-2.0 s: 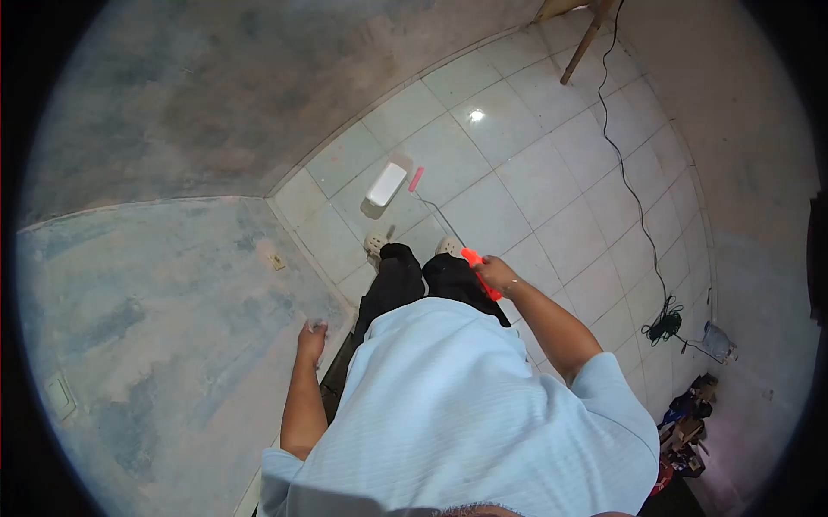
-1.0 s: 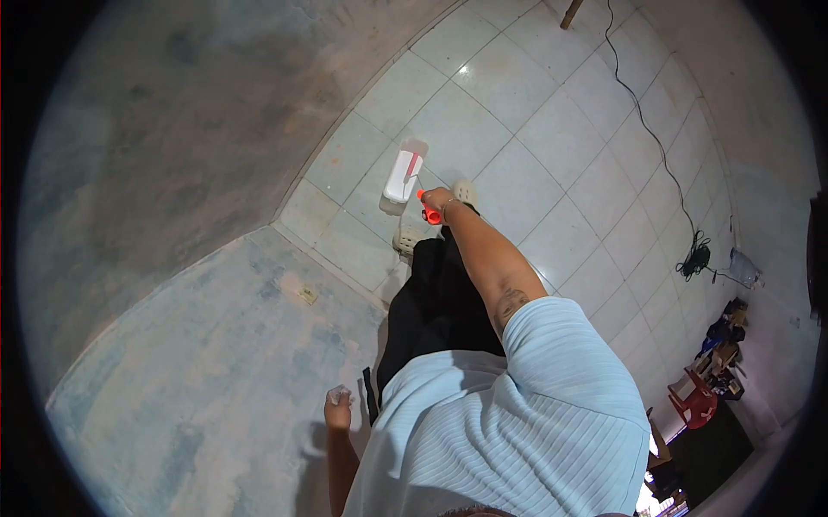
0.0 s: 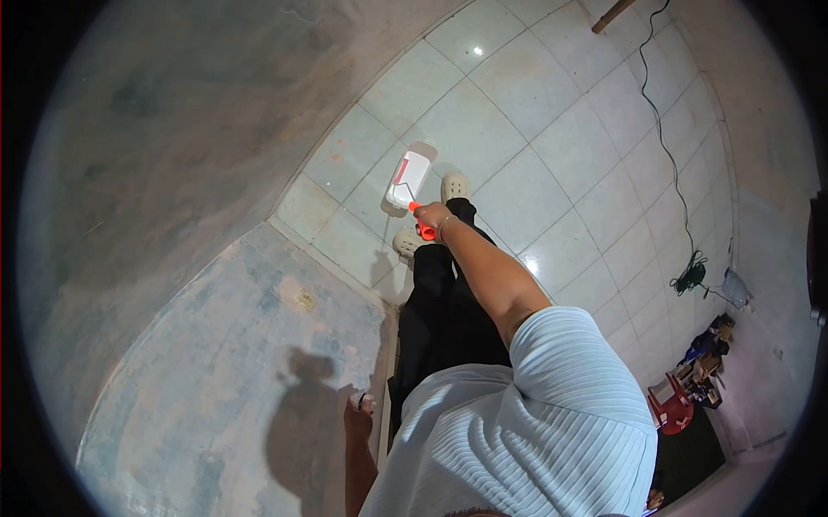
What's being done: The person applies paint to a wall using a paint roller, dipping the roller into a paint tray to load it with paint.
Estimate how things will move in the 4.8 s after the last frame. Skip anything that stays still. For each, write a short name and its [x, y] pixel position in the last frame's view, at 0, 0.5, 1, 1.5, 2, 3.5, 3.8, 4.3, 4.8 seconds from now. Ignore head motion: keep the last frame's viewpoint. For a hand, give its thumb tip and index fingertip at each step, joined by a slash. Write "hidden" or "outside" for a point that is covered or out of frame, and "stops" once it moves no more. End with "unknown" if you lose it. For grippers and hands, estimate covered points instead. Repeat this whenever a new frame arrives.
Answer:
pink paint roller with orange handle: [413, 203] [412, 208] [410, 213] [416, 220] [419, 227] [458, 218] [496, 161] [508, 2] outside
left hand: [367, 397]/[365, 395] [356, 393]/[354, 390] [359, 395]/[354, 388] [360, 399]/[357, 391] [358, 402]/[355, 395] [353, 382]/[352, 378] [343, 367]/[344, 364] [386, 316]/[385, 312] [441, 285]/[443, 282]
right hand: [415, 213]/[415, 218] [411, 222]/[414, 230] [412, 229]/[414, 238] [420, 240]/[422, 248] [425, 251]/[428, 255] [491, 275]/[495, 260] [533, 232]/[531, 208] [581, 41]/[566, 35] outside

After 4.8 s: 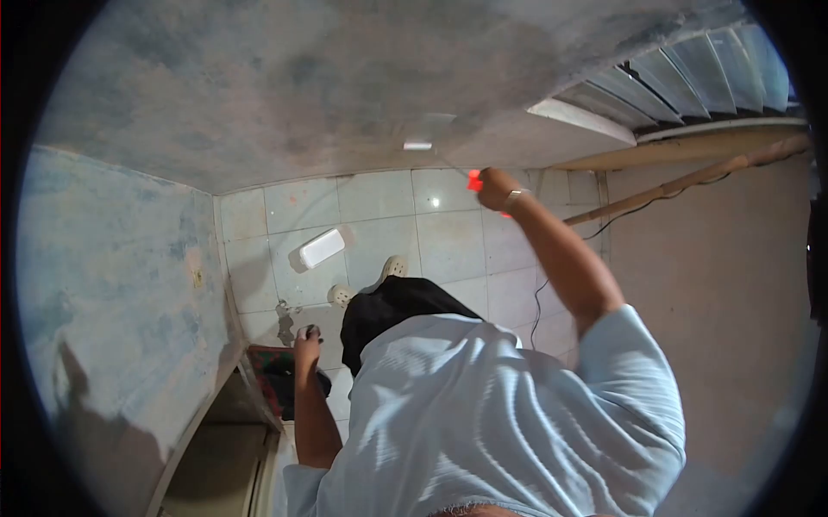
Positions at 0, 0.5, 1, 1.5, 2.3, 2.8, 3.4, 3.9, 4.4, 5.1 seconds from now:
pink paint roller with orange handle: [462, 172] [465, 183] [434, 180] [399, 176] [379, 186] [363, 188] [354, 189] [351, 191] [350, 185] [437, 182]
left hand: [314, 328]/[315, 329] [307, 361]/[310, 362] [317, 357]/[319, 358] [340, 362]/[342, 362] [332, 363]/[332, 364] [336, 363]/[338, 364] [327, 361]/[330, 363] [329, 371]/[332, 372] [321, 377]/[325, 378] [296, 351]/[299, 354]
right hand: [483, 191]/[483, 188] [505, 225]/[499, 208] [462, 203]/[459, 187] [417, 186]/[416, 175] [398, 198]/[401, 184] [377, 196]/[381, 185] [367, 197]/[373, 185] [371, 204]/[380, 187] [379, 207]/[393, 187] [510, 258]/[513, 225]

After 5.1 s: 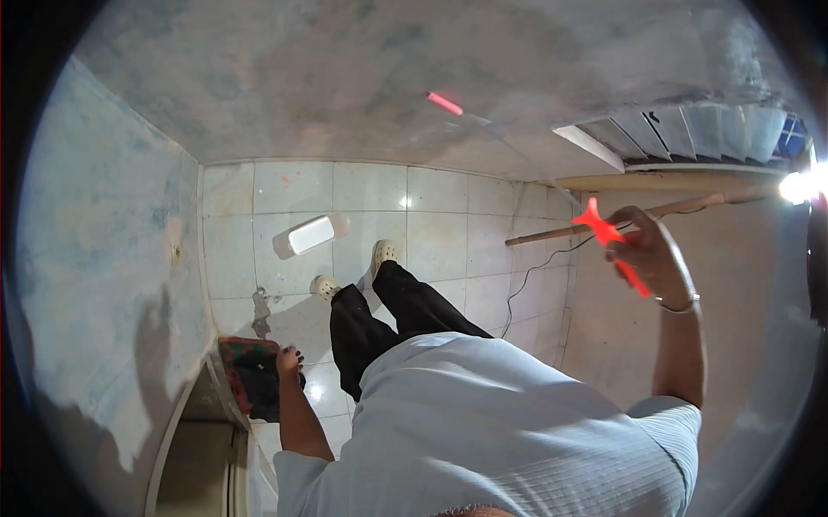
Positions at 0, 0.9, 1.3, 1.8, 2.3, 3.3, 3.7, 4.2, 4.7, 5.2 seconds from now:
pink paint roller with orange handle: [554, 182] [490, 169] [558, 186] [529, 185] [515, 177] [553, 187] [583, 204] [530, 188] [530, 230] [447, 166]
left hand: [291, 345]/[292, 347] [312, 340]/[312, 343] [313, 332]/[312, 332] [533, 201]/[539, 213] [542, 200]/[539, 201] [574, 218]/[566, 211] [609, 249]/[590, 228] [549, 222]/[543, 214] [545, 291]/[540, 267] [449, 212]/[446, 215]
right hand: [614, 251]/[611, 227] [520, 190]/[523, 179] [596, 229]/[602, 210] [562, 225]/[571, 211] [550, 215]/[556, 203] [584, 229]/[586, 218] [616, 262]/[623, 251] [554, 234]/[560, 227] [537, 306]/[544, 292] [436, 227]/[439, 222]

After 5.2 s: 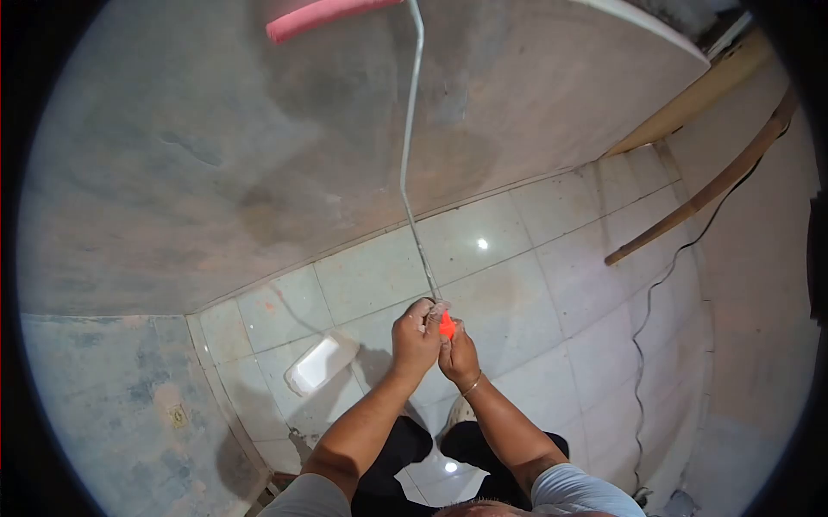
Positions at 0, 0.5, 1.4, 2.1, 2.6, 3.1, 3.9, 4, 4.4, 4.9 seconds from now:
pink paint roller with orange handle: [409, 213] [383, 178] [396, 260] [341, 236] [352, 276] [320, 260] [309, 284] [272, 278] [295, 291] [173, 217]
left hand: [441, 308]/[442, 314] [415, 268]/[421, 269] [418, 314]/[419, 314] [376, 306]/[379, 303] [388, 324]/[387, 326] [367, 312]/[366, 310] [344, 334]/[344, 330] [310, 326]/[309, 322] [329, 338]/[330, 334] [260, 296]/[262, 295]
right hand: [439, 336]/[446, 320] [416, 288]/[418, 283] [423, 331]/[425, 326] [388, 323]/[391, 318] [395, 340]/[401, 337] [377, 328]/[382, 323] [352, 350]/[356, 342] [323, 347]/[327, 337] [340, 357]/[344, 352] [283, 317]/[291, 309]

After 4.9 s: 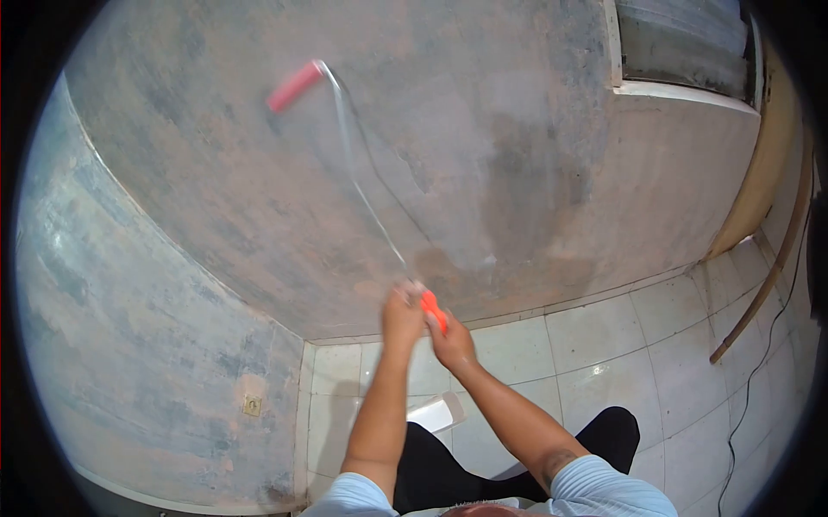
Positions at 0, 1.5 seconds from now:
pink paint roller with orange handle: [374, 217] [498, 308]
left hand: [423, 299]/[422, 303] [509, 360]/[506, 358]
right hand: [434, 324]/[438, 327] [511, 382]/[507, 387]

